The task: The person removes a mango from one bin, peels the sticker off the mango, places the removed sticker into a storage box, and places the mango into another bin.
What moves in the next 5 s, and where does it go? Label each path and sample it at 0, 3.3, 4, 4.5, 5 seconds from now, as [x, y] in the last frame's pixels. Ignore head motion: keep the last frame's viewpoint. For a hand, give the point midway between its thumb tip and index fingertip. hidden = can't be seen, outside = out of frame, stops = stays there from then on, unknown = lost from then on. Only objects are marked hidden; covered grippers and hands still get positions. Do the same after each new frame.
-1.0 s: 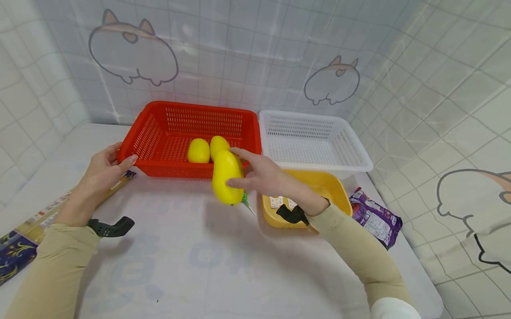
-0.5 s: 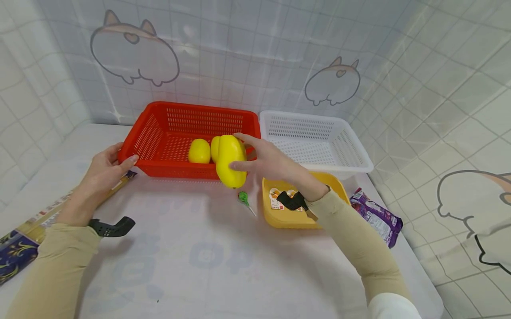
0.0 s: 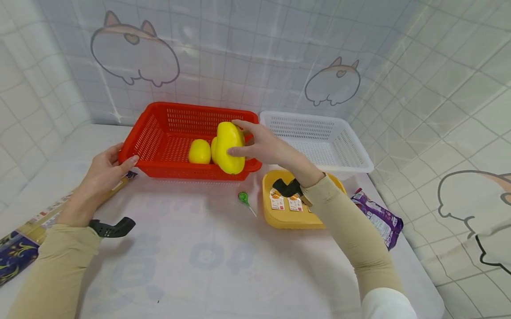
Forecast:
yellow mango: [230, 148] [235, 147] [229, 146] [223, 150] [219, 151]
yellow mango: [216, 150] [216, 150] [209, 151] [201, 151] [197, 150]
yellow mango: [200, 152] [200, 152] [187, 152] [175, 152] [173, 148]
right hand: [221, 137] [225, 137] [220, 137] [214, 142] [210, 143]

